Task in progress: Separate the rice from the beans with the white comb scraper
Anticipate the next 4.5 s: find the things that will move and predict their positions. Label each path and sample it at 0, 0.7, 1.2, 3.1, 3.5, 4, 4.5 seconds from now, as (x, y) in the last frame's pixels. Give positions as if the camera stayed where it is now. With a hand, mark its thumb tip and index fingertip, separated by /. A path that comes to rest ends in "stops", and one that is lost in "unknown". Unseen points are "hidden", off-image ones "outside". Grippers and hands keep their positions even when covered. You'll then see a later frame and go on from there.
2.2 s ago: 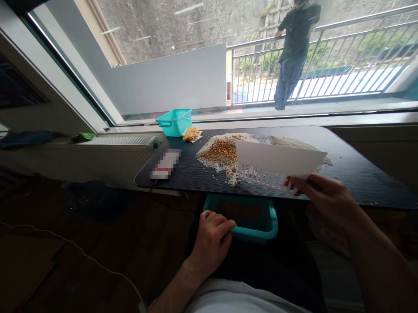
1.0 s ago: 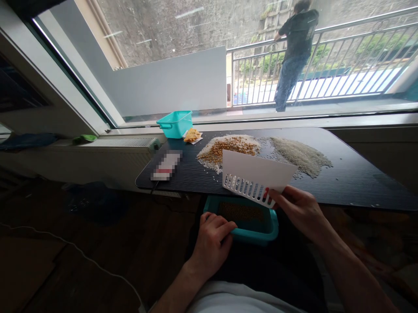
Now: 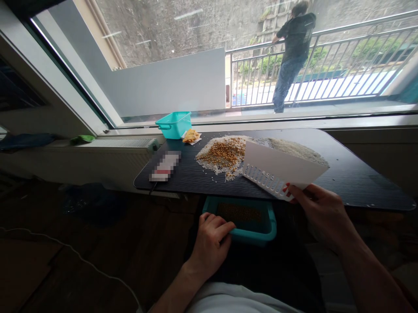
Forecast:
white comb scraper: (278, 170) (290, 159) (276, 155) (273, 176) (263, 161) (263, 165) (262, 166)
right hand: (287, 184)/(286, 188) (295, 174)/(294, 178) (283, 164)/(284, 167) (289, 188)/(288, 193) (275, 172)/(275, 177) stops

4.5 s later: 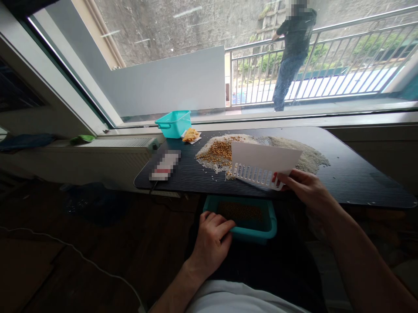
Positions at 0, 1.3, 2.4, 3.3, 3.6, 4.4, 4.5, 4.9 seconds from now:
white comb scraper: (262, 164) (254, 168) (252, 160) (253, 164) (251, 164) (205, 169) (215, 170) (259, 173)
teal plastic tub with beans: (240, 217) (240, 217) (239, 217) (228, 216) (228, 216) (225, 216) (225, 217) (228, 216)
left hand: (227, 228)/(237, 228) (227, 228)/(237, 227) (228, 227)/(237, 227) (216, 223)/(224, 223) (216, 222)/(224, 224) (211, 225)/(219, 224) (210, 225)/(219, 224) (214, 226)/(223, 226)
right hand: (276, 173)/(274, 177) (267, 177)/(269, 183) (265, 169)/(264, 171) (267, 172)/(268, 178) (266, 174)/(266, 179) (219, 170)/(219, 172) unknown

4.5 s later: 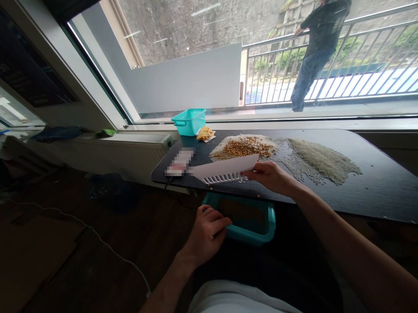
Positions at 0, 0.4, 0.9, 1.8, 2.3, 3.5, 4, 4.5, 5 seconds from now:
white comb scraper: (231, 170) (279, 176) (298, 167) (281, 162) (278, 165) (279, 165) (278, 166) (277, 168) (276, 169)
teal plastic tub with beans: (239, 218) (243, 218) (250, 221) stops
left hand: (223, 225)/(233, 225) (227, 226)/(237, 228) (236, 228)/(246, 230) (237, 228)/(248, 228) stops

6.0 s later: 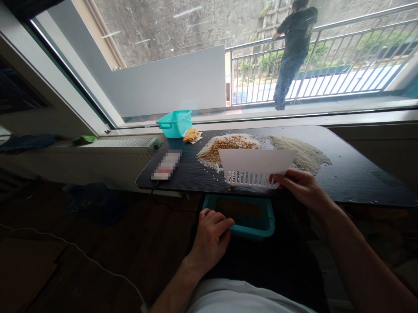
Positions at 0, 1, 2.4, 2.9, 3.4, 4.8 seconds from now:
white comb scraper: (254, 168) (254, 169) (289, 156) (275, 153) hidden (307, 174)
right hand: (272, 175)/(271, 180) (273, 177)/(271, 180) (294, 169)/(295, 177) (281, 166)/(281, 172) unknown

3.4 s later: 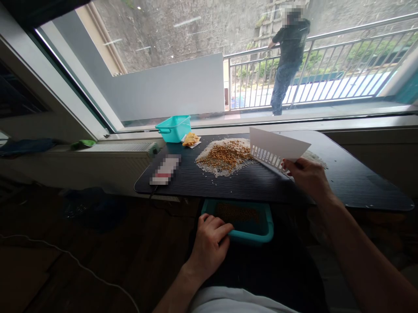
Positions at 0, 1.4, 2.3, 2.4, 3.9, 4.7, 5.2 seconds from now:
white comb scraper: hidden (304, 178) (285, 188) (285, 173) (288, 168) (281, 175) (281, 178)

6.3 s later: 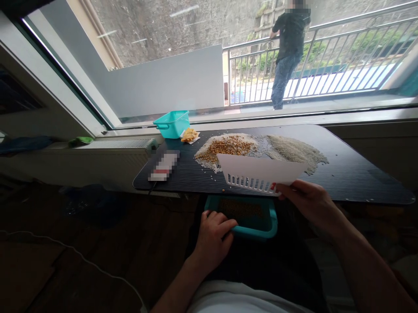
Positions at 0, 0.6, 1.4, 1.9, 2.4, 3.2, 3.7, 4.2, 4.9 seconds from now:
white comb scraper: (257, 175) (247, 173) (280, 170) (289, 160) (290, 160) (287, 160) (280, 164) (274, 172) (277, 170)
teal plastic tub with beans: (240, 217) (233, 216) (240, 216) (240, 218) (240, 217) (241, 218) (240, 217) (254, 220) (239, 218)
left hand: (229, 228)/(238, 227) (223, 226)/(231, 226) (228, 226)/(238, 225) (227, 227)/(239, 226) (227, 227)/(238, 226) (227, 227)/(238, 226) (227, 228)/(238, 227) (239, 225)/(249, 224) (227, 226)/(238, 225)
right hand: (274, 185)/(272, 188) (263, 182)/(262, 185) (290, 182)/(289, 188) (301, 174)/(299, 178) (301, 173)/(299, 175) (298, 174)/(298, 179) (292, 177)/(291, 179) (285, 188)/(283, 190) (289, 184)/(288, 189)

